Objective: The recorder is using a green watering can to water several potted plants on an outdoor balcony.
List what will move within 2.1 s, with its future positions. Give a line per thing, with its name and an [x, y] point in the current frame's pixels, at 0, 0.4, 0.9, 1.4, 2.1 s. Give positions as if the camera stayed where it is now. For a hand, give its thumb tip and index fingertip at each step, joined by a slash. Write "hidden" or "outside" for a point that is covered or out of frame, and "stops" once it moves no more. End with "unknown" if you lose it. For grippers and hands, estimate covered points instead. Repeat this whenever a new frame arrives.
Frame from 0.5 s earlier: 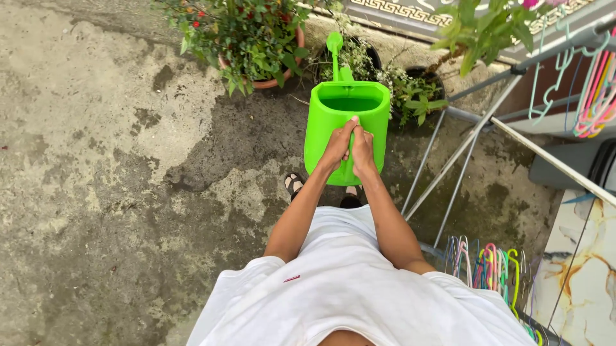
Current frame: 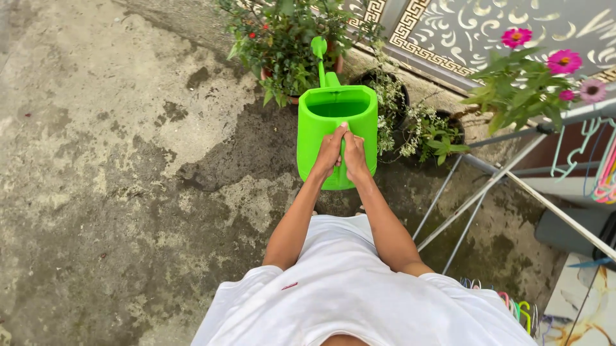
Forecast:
green watering can: [337, 129] [332, 134] [392, 155] [438, 159] [399, 137]
left hand: [343, 123]/[348, 144] [340, 128]/[345, 148] [398, 146]/[396, 166] [444, 149]/[441, 169] [409, 123]/[409, 144]
right hand: [347, 128]/[335, 142] [343, 131]/[332, 146] [399, 151]/[385, 163] [445, 153]/[430, 165] [410, 128]/[397, 139]

